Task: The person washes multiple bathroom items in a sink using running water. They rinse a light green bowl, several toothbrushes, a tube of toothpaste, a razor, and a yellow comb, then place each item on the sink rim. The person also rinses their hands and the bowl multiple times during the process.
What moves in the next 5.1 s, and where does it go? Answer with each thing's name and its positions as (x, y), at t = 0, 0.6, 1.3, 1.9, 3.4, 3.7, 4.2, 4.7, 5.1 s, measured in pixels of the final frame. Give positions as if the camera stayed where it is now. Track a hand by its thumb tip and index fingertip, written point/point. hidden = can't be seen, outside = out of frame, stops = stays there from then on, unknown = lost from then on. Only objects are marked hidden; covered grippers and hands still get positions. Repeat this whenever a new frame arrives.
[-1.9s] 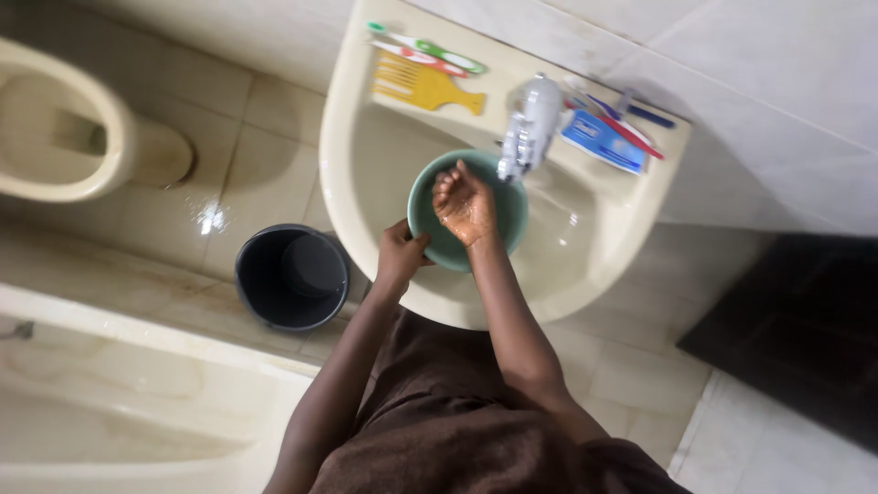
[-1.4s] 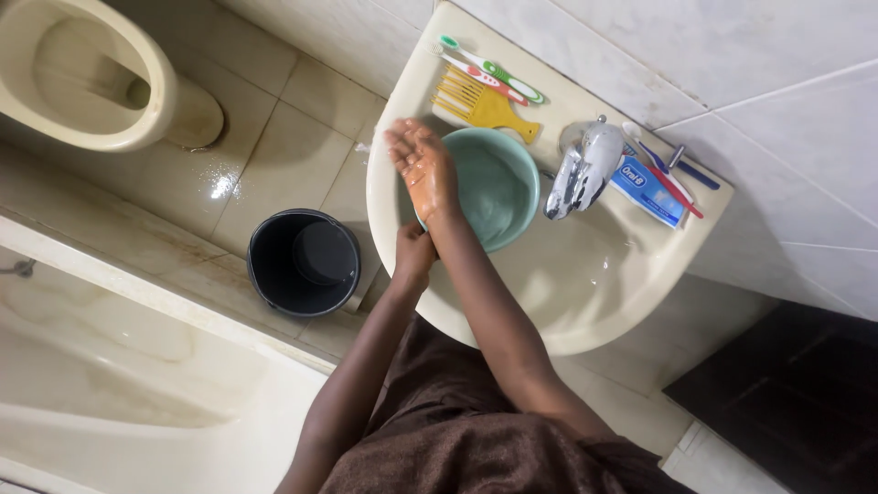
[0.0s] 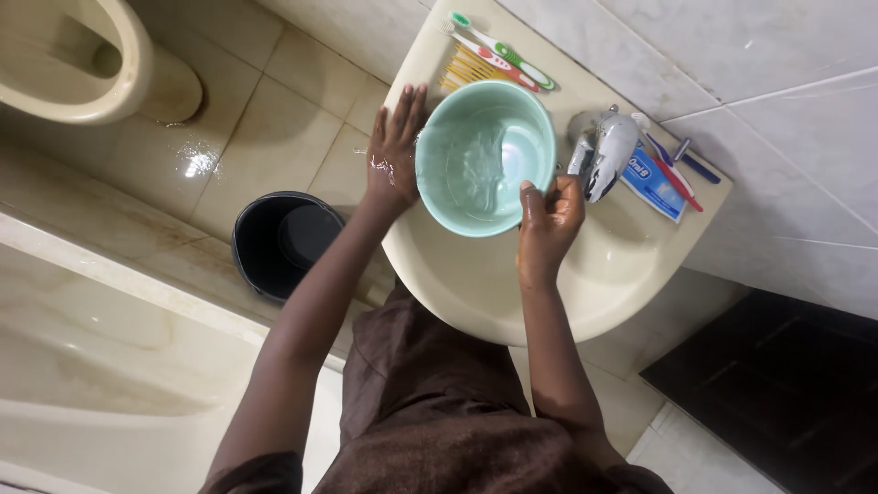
light green plastic bowl: (486, 158) (486, 153) (464, 185) (470, 240) (661, 301) (724, 277) (710, 225) (660, 235) (631, 228)
left hand: (434, 155)/(433, 110) (433, 150)/(443, 113) (419, 210)/(402, 168) (425, 240)/(400, 204) (574, 295)/(568, 292) (617, 274)/(610, 274) (626, 256)/(632, 237) (668, 306)/(619, 268) (681, 313)/(620, 288)
right hand: (523, 184)/(542, 193) (522, 185)/(541, 197) (503, 205)/(525, 214) (514, 245)/(539, 253) (705, 304)/(730, 318) (766, 281)/(791, 294) (747, 250)/(763, 245) (708, 235)/(686, 230) (655, 198)/(650, 206)

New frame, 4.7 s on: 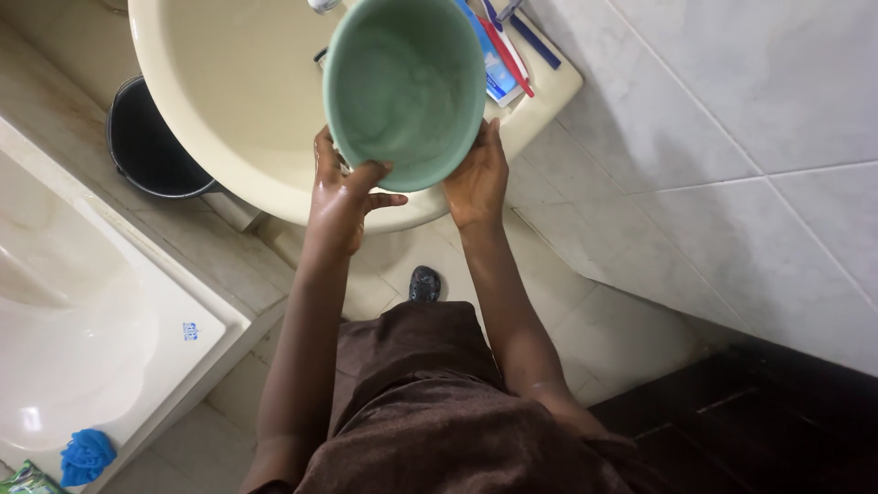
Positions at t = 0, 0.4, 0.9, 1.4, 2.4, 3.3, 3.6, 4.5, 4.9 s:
light green plastic bowl: (405, 89) (381, 82) (355, 96) (327, 102) (299, 109) (270, 72) (323, 96) (359, 132) (363, 133)
left hand: (381, 163)/(349, 120) (384, 167)/(313, 118) (350, 163)/(345, 148) (334, 171)/(301, 152) (272, 146)/(185, 48) (231, 111)/(208, 61) (272, 131)/(249, 84) (297, 121)/(302, 125) (310, 114)/(312, 114)
right hand: (493, 127)/(469, 117) (470, 100)/(456, 103) (458, 145)/(446, 124) (431, 136)/(418, 136) (342, 83)/(322, 64) (345, 104)/(358, 60) (384, 123)/(386, 99) (422, 115)/(428, 101) (419, 113)/(427, 101)

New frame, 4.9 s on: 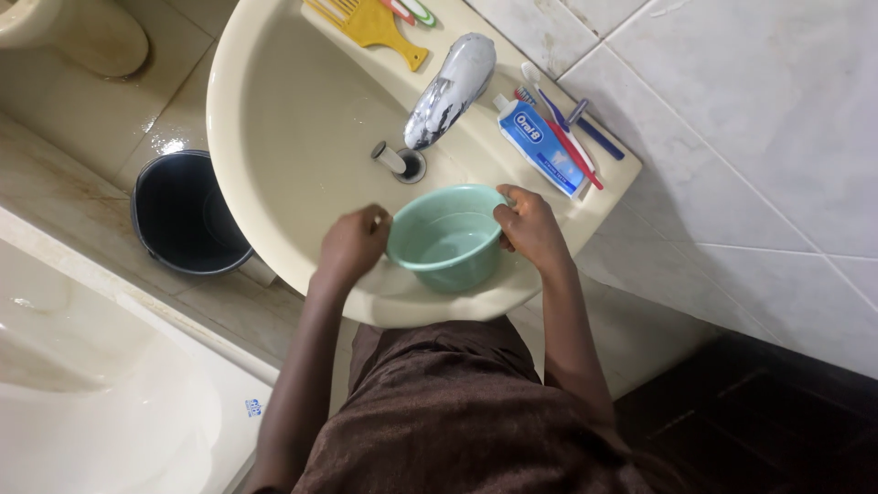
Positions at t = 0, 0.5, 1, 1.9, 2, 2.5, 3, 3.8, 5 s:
light green plastic bowl: (450, 237) (440, 234) (427, 225) (439, 192) (439, 192) (439, 192) (439, 192) (385, 211) (333, 224)
white and black drain stopper: (388, 158) (399, 169) (380, 186) (552, 187) (553, 189) (551, 184) (560, 189) stops
left hand: (386, 217)/(384, 213) (382, 180)/(396, 165) (379, 201)/(369, 185) (550, 195)/(559, 176) (551, 196)/(561, 175) (550, 199)/(558, 166) (459, 241)/(454, 212) (400, 229)/(411, 215) (355, 295)/(359, 285)
right hand: (499, 211)/(498, 190) (489, 204)/(489, 182) (474, 206)/(474, 176) (549, 207)/(572, 182) (551, 206)/(574, 183) (554, 207)/(578, 194) (489, 241)/(477, 223) (419, 251)/(429, 222) (400, 276)/(383, 269)

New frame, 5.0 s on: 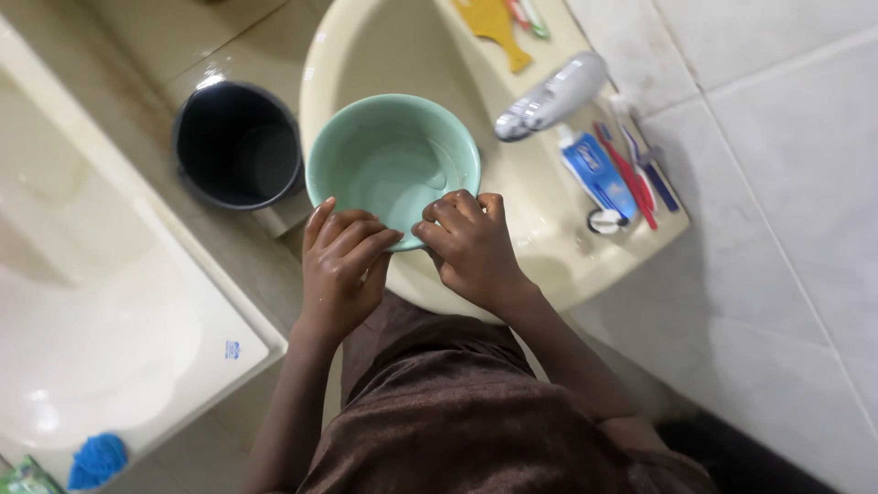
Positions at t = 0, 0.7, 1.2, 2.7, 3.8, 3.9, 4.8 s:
light green plastic bowl: (392, 172) (95, 167) (19, 94) (451, 151) (17, 174) (17, 154) (294, 140)
left hand: (386, 245)/(395, 237) (139, 206)/(106, 168) (78, 179)/(46, 130) (424, 208)/(428, 191) (64, 191)/(37, 160) (70, 183)/(46, 154) (304, 211)/(299, 191)
right hand: (430, 243)/(419, 231) (181, 211)/(161, 188) (97, 132)/(107, 116) (456, 223)/(452, 213) (114, 194)/(99, 183) (112, 176)/(102, 172) (348, 214)/(359, 193)

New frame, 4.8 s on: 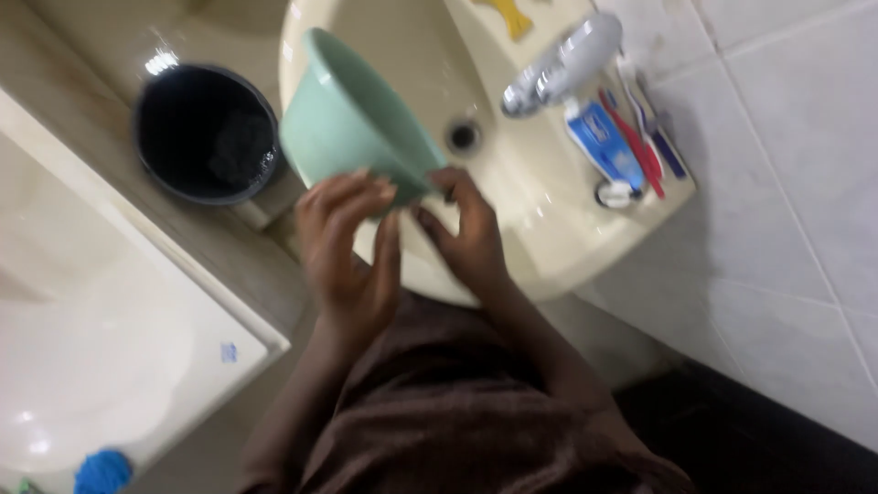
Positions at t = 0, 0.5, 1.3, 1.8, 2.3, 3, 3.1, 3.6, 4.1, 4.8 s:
light green plastic bowl: (357, 126) (505, 125) (367, 181) (127, 180) (53, 120) (433, 151) (450, 138) (461, 145) (486, 142) (486, 142)
left hand: (394, 213)/(392, 192) (493, 205)/(491, 189) (372, 264)/(360, 253) (154, 237)/(113, 213) (97, 184)/(57, 157) (410, 209)/(396, 183) (426, 200)/(418, 181) (467, 197)/(463, 182) (534, 130)/(534, 103) (474, 127)/(480, 120)
right hand: (415, 206)/(425, 182) (521, 175)/(526, 160) (419, 261)/(415, 253) (192, 209)/(189, 196) (129, 151)/(121, 141) (444, 226)/(447, 216) (465, 213)/(463, 204) (483, 210)/(479, 196) (560, 153)/(557, 135) (532, 140)/(513, 141)

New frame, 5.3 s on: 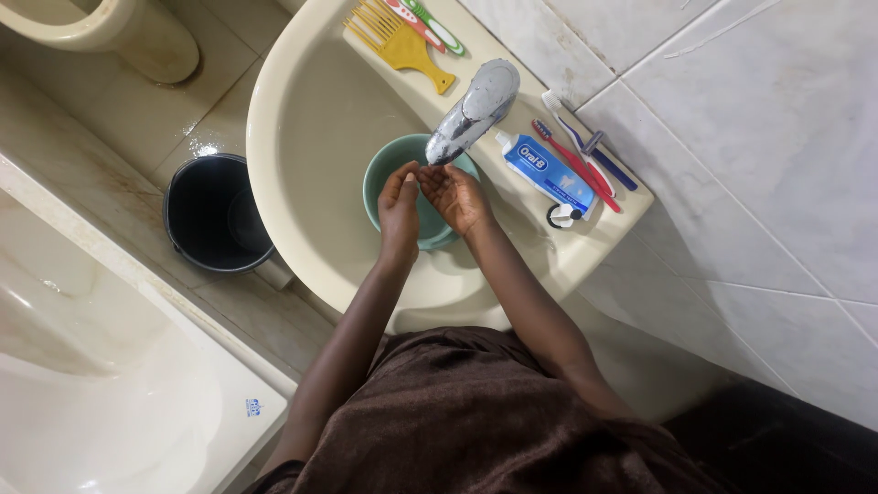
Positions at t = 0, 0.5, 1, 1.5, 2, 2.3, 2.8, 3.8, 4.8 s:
white and black drain stopper: (562, 215) (562, 215) (562, 215) (562, 215) (562, 215) (562, 215) (562, 215) (562, 215) (583, 221)
left hand: (410, 178)/(416, 165) (410, 167)/(425, 162) (418, 158)/(442, 152) (437, 157)/(450, 153) (450, 181)/(451, 165) (454, 195)/(454, 174) (458, 198)/(452, 195) (473, 214)/(479, 197) (561, 230)/(562, 219)
right hand: (448, 165)/(435, 168) (440, 151)/(429, 152) (428, 158)/(418, 154) (406, 189)/(408, 161) (402, 204)/(399, 174) (405, 181)/(410, 178) (411, 159)/(409, 169) (474, 211)/(473, 187) (578, 234)/(595, 217)

